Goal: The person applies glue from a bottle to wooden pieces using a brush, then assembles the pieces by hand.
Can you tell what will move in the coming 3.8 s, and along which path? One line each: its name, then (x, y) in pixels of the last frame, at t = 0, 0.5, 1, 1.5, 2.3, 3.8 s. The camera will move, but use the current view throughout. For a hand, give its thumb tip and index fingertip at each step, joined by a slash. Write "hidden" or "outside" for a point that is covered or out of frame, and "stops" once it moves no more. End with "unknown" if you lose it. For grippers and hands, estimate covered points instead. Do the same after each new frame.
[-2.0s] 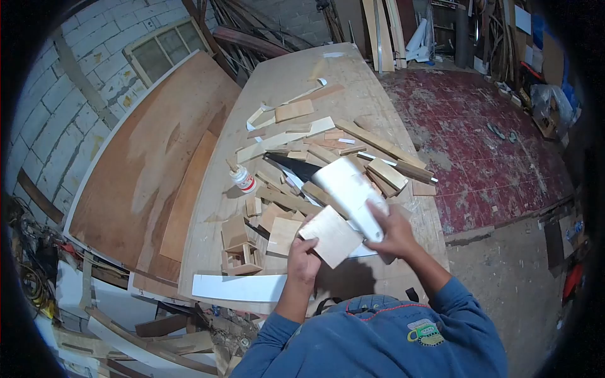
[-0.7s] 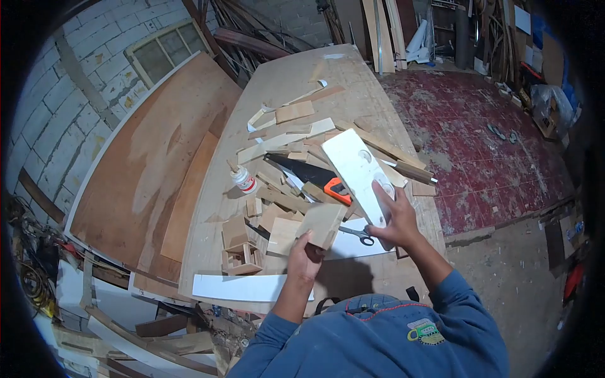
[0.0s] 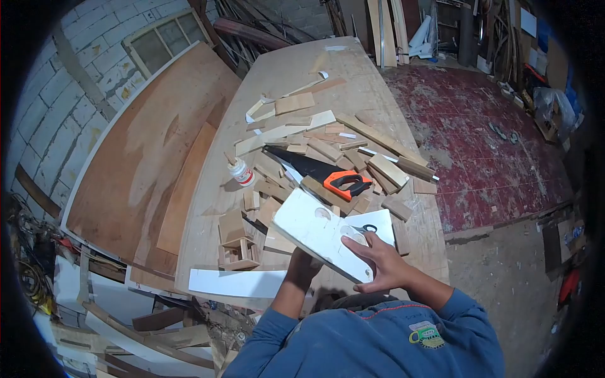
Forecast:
white rectangular board: (323, 233) (330, 194) (315, 218) (354, 214) (356, 220) (356, 220)
flat square wooden assembly: (325, 238) (327, 248) (327, 238) (327, 227) (342, 240) (283, 238)
left hand: (328, 243)/(325, 224) (317, 240)/(327, 231) (309, 230)/(325, 230) (313, 227)/(321, 223) (351, 270)/(327, 225) (289, 247)/(286, 233)
right hand: (359, 287)/(344, 239) (358, 251)/(351, 199) (352, 272)/(338, 222) (360, 252)/(363, 220) (347, 253)/(350, 205) (274, 187)/(276, 182)

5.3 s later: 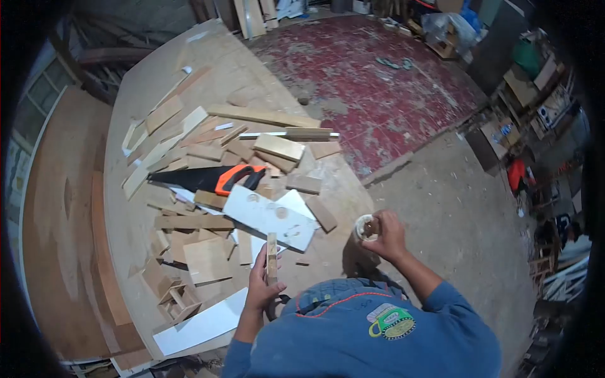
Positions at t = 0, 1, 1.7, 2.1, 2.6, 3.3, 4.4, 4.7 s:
flat square wooden assembly: (271, 258) (375, 263) (374, 263) (363, 254) (378, 263) (378, 265) (356, 268) (344, 281)
white glue jar with red label: (365, 231) (377, 234) stops
thin glue brush: hidden (395, 230) (423, 223) (411, 220) (391, 234) (400, 232) (423, 218) (394, 229)
left hand: (286, 286)/(268, 244) (369, 287)/(375, 241) (371, 287)/(375, 241) (369, 282)/(361, 235) (378, 289)/(376, 242) (377, 291)/(377, 246) (363, 294)/(353, 249) (355, 299)/(336, 260)
right hand: (362, 240)/(374, 221) (393, 237)/(395, 231) (431, 215)/(430, 214) (422, 212)/(420, 209) (393, 236)/(392, 231) (401, 232)/(400, 226) (451, 199)/(450, 197) (434, 205)/(432, 202)

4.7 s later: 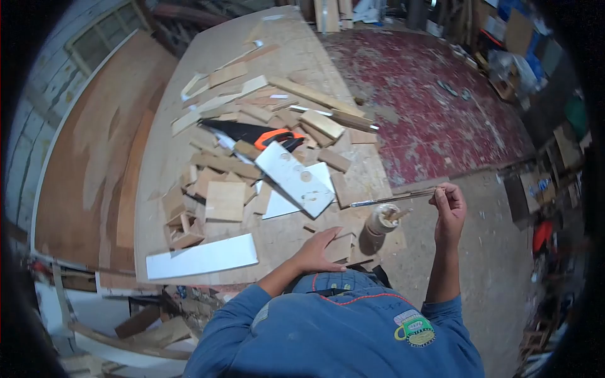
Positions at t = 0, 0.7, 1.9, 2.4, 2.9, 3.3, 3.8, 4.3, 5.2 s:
flat square wooden assembly: (339, 249) (327, 245) (339, 240) (338, 241) (336, 240) (335, 239) (313, 255) (214, 282) (217, 236)
thin glue brush: (395, 198) (394, 218) (402, 202) (401, 207) (415, 206) (417, 211) (270, 237) (224, 260) (234, 257)
left hand: (343, 270)/(339, 227) (329, 271)/(324, 229) (341, 267)/(339, 224) (341, 267)/(337, 225) (338, 265)/(335, 223) (337, 265)/(333, 223) (324, 275)/(316, 239) (237, 293)/(202, 272) (243, 246)/(200, 231)
right hand: (438, 190)/(437, 188) (394, 221)/(395, 203) (409, 205)/(410, 195) (407, 202)/(407, 197) (432, 206)/(430, 202) (435, 224)/(436, 219) (289, 227)/(287, 225) (239, 232)/(238, 229) (272, 279)/(261, 279)

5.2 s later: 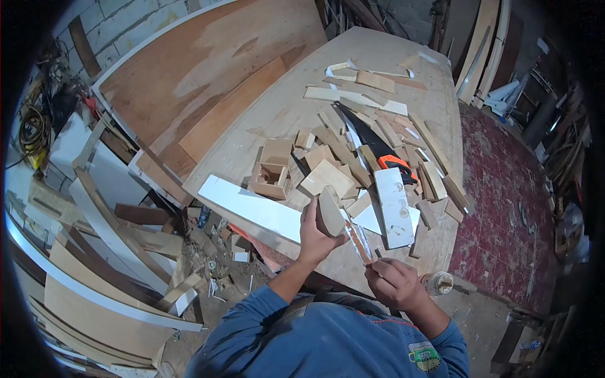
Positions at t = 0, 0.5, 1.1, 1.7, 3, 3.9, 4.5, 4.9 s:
flat square wooden assembly: (331, 212) (336, 208) (331, 200) (337, 196) (341, 197) (337, 186) (318, 181) (337, 203)
thin glue brush: (358, 242) (379, 233) (378, 231) (371, 232) (391, 213) (375, 212) (380, 220) (383, 225)
left hand: (347, 235)/(318, 197) (358, 229)/(321, 187) (356, 223)/(321, 184) (349, 220)/(323, 178) (354, 224)/(326, 176) (356, 210)/(317, 172) (335, 202)/(301, 173) (345, 233)/(333, 179)
right hand: (375, 277)/(371, 273) (405, 254)/(413, 256) (407, 257)/(414, 259) (388, 263)/(394, 266) (419, 229)/(425, 230) (395, 237)/(397, 227) (406, 249)/(402, 237) (422, 235)/(415, 224)

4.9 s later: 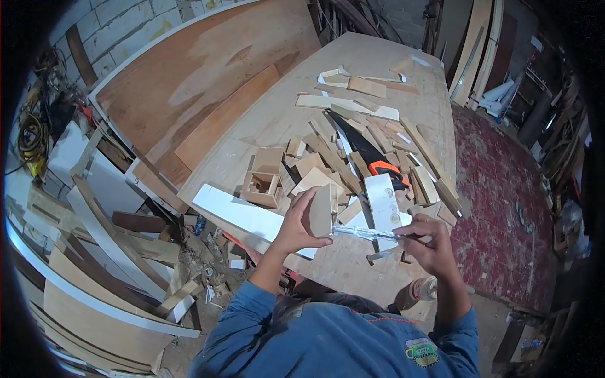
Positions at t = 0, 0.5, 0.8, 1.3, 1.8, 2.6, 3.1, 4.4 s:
flat square wooden assembly: (322, 211) (332, 230) (326, 211) (321, 196) (326, 198) (351, 251) (333, 250) (351, 254)
thin glue brush: (366, 232) (397, 224) (373, 223) (361, 218) (383, 232) (428, 252) (431, 260) (451, 289)
left hand: (330, 241)/(317, 188) (328, 261)/(336, 206) (337, 243)/(322, 196) (338, 217)/(306, 183) (342, 220)/(316, 183) (348, 267)/(349, 234) (374, 264)/(373, 256) (345, 272)/(359, 237)
right hand: (405, 242)/(398, 231) (419, 231)/(411, 220) (411, 239)/(405, 228) (388, 240)/(384, 228) (404, 249)/(401, 242) (438, 273)/(442, 269) (439, 283)/(441, 277) (468, 293)/(461, 292)

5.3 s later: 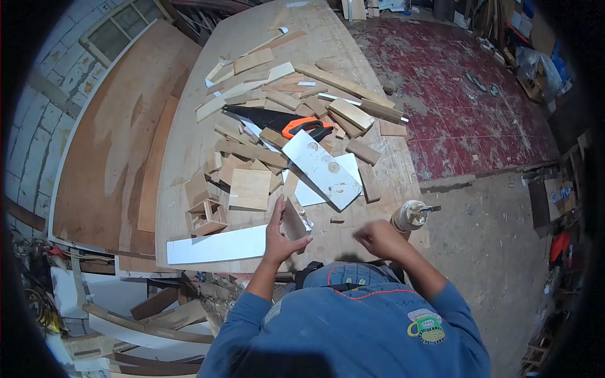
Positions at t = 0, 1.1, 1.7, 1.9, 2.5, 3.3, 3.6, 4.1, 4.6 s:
flat square wooden assembly: (295, 219) (277, 212) (275, 216) (276, 215) (278, 210) (287, 210) (292, 206) (296, 198) (290, 194)
tiny wooden block: (337, 220) (325, 219) (311, 224) (311, 223) (317, 218) (309, 218) (309, 223) (313, 203) (315, 196)
left hand: (311, 239)/(282, 196) (309, 228)/(246, 185) (314, 227)/(241, 188) (314, 227)/(244, 189) (313, 222)/(247, 183) (317, 228)/(259, 174) (317, 233)/(273, 166) (323, 222)/(276, 158) (316, 219)/(269, 158)
right hand: (359, 239)/(360, 237) (335, 228)/(332, 213) (323, 235)/(326, 223) (323, 234)/(326, 223) (330, 224)/(328, 215) (314, 236)/(317, 217) (315, 244)/(314, 225) (317, 226)/(319, 205) (335, 211)/(322, 199)

